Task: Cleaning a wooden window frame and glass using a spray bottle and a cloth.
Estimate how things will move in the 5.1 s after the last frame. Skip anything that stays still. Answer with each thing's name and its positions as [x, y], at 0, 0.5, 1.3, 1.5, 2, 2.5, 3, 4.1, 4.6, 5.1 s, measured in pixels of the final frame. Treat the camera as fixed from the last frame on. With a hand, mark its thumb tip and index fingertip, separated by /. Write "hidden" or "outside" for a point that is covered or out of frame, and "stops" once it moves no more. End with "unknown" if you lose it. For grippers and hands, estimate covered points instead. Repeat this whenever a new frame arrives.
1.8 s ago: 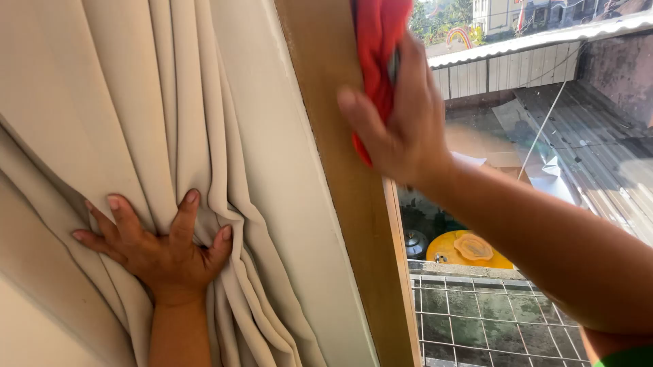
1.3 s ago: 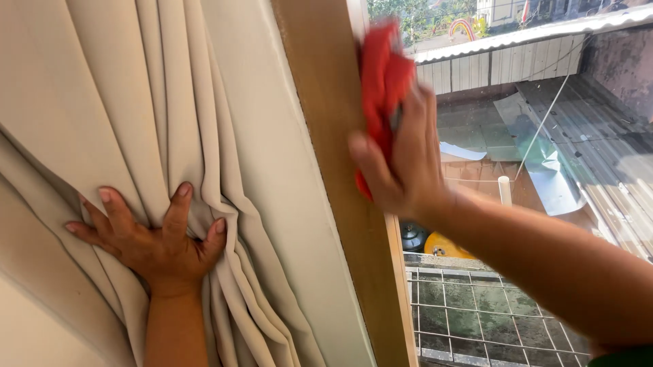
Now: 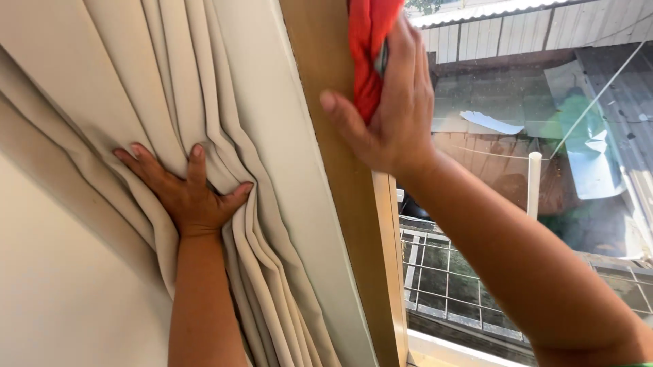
red cloth with grey trim: [369, 46] [370, 65] [379, 203] [373, 145] [377, 184] [382, 225] [382, 235] [385, 261] [385, 212] [381, 187]
beige curtain: [179, 153] [181, 158] [182, 160] [188, 163] [192, 165] [189, 168] [193, 173] [198, 186] [200, 196] [217, 209]
left hand: [255, 185]/[199, 146] [246, 187]/[199, 152] [238, 190]/[209, 155] [236, 192]/[215, 160] [234, 191]/[217, 156] [224, 189]/[215, 156] [225, 191]/[216, 157] [226, 193]/[216, 162] [233, 211]/[227, 179] [252, 222]/[244, 194]
right hand: [326, 95]/[389, 13] [329, 112]/[376, 40] [353, 244]/[377, 195] [342, 187]/[374, 134] [352, 222]/[381, 177] [359, 258]/[379, 220] [359, 269]/[379, 233] [379, 278]/[382, 259] [379, 236]/[386, 213] [379, 215]/[385, 189]

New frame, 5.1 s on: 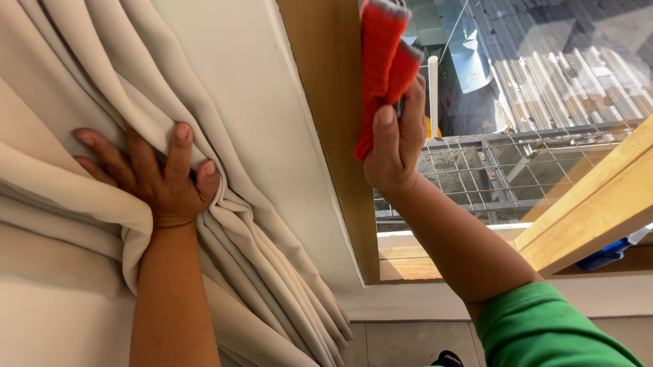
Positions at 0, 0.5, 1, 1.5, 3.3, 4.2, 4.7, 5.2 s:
red cloth with grey trim: [384, 69] [379, 147] [376, 192] [380, 230] [380, 264] [383, 283] [380, 290] [385, 299]
beige curtain: [148, 158] [166, 177] [188, 188] [186, 190] hidden [232, 223] [227, 224] [171, 159]
left hand: [207, 165]/[183, 126] [211, 186]/[194, 145] [217, 194]/[214, 147] [219, 197]/[227, 151] unknown
right hand: [388, 108]/[387, 74] [376, 187]/[384, 143] [361, 222]/[380, 185] [368, 250]/[381, 225] [382, 250]/[380, 247] [384, 261]/[384, 260] [383, 265]/[381, 261] [388, 270]/[386, 271]

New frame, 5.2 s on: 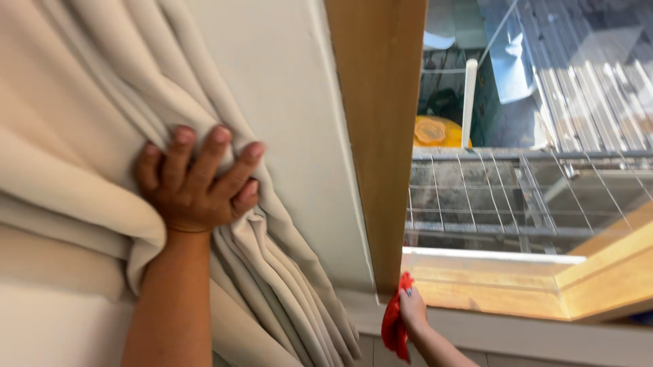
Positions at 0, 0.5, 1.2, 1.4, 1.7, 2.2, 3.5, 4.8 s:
red cloth with grey trim: [395, 319] [482, 191] outside outside outside outside outside outside
beige curtain: [173, 163] [101, 72] [85, 12] [91, 13] [84, 19] [72, 14] [62, 19] [66, 41]
left hand: [248, 186]/[258, 138] [251, 172]/[267, 133] [244, 163]/[254, 131] [242, 158]/[254, 126] [242, 162]/[252, 130] [243, 161]/[251, 130] [236, 169]/[244, 133] [238, 165]/[247, 135]
right hand: [401, 289]/[399, 289] [485, 188]/[546, 152] unknown

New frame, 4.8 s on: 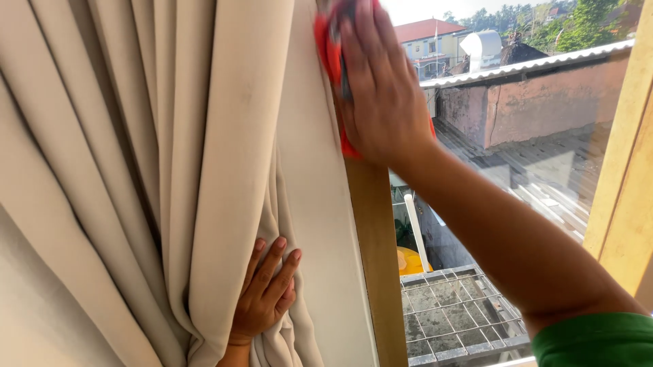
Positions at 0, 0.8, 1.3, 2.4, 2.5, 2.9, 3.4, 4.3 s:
red cloth with grey trim: [339, 71] [343, 119] [354, 174] [344, 152] [336, 100] [347, 183] [350, 198] [345, 159]
beige curtain: [189, 204] [187, 207] [186, 204] [201, 212] [200, 213] [201, 222] [200, 221] [194, 235]
left hand: [289, 277]/[298, 251] [284, 277]/[294, 251] [282, 279]/[292, 252] [281, 282]/[289, 256] stops
right hand: [345, 93]/[351, 29] [341, 143]/[349, 91] [351, 195]/[356, 154] [342, 172]/[350, 131] [339, 133]/[346, 78] [345, 205]/[353, 167] [344, 217]/[355, 180] [338, 186]/[355, 143]

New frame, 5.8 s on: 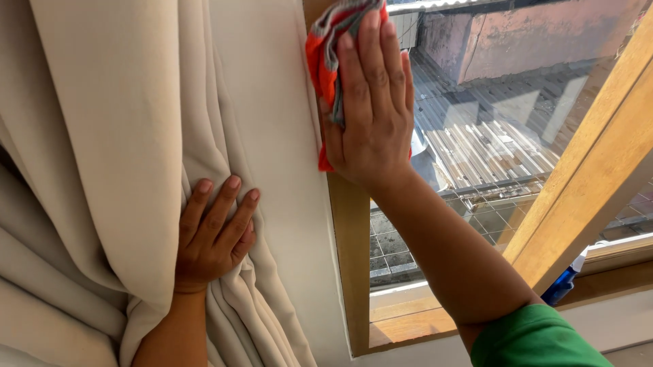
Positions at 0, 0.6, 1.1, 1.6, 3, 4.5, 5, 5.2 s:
red cloth with grey trim: [334, 66] [334, 95] [337, 154] [343, 194] [346, 196] [348, 210] [360, 240] [348, 185]
beige curtain: [143, 189] [141, 202] [149, 199] [154, 194] [147, 194] [162, 237] [174, 239] [171, 241]
left hand: [249, 221]/[256, 190] [250, 223]/[258, 190] [248, 221]/[257, 193] [251, 220]/[259, 189] [246, 222]/[247, 190] [241, 228]/[242, 192] [240, 231]/[238, 194] [240, 230]/[237, 195]
right hand: [332, 102]/[350, 47] [333, 129]/[351, 80] [328, 179]/[342, 152] [346, 214]/[346, 190] [338, 219]/[351, 190] [347, 231]/[343, 208] [357, 257]/[348, 243] [350, 212]/[345, 190]

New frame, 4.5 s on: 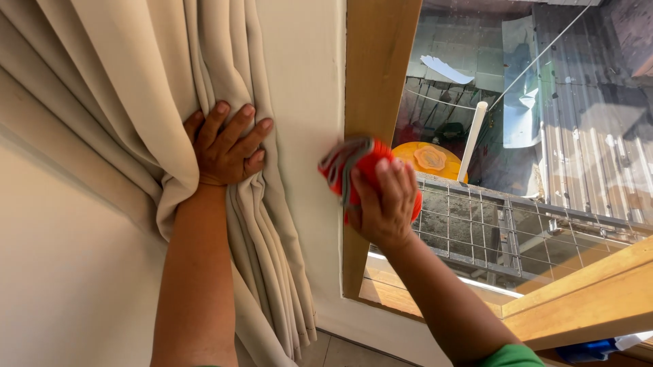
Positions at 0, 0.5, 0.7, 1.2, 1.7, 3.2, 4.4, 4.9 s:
red cloth with grey trim: [362, 173] [363, 206] [366, 148] [370, 178] [370, 219] [369, 253] [369, 276] [365, 273]
beige curtain: [189, 133] [198, 138] [196, 139] [196, 144] [194, 147] [237, 197] [242, 207] [243, 208]
left hand: [258, 150]/[269, 118] [257, 153]/[266, 119] [258, 152]/[266, 119] [258, 152]/[263, 117] [258, 151]/[264, 115] [253, 155]/[262, 122] [253, 157]/[258, 125] [251, 155]/[253, 130]
right hand: [353, 192]/[357, 169] [355, 219]/[350, 203] [359, 175]/[360, 152] [358, 195]/[361, 175] [360, 230]/[355, 219] [358, 261]/[354, 251] [359, 278]/[348, 269] [358, 276]/[350, 266]

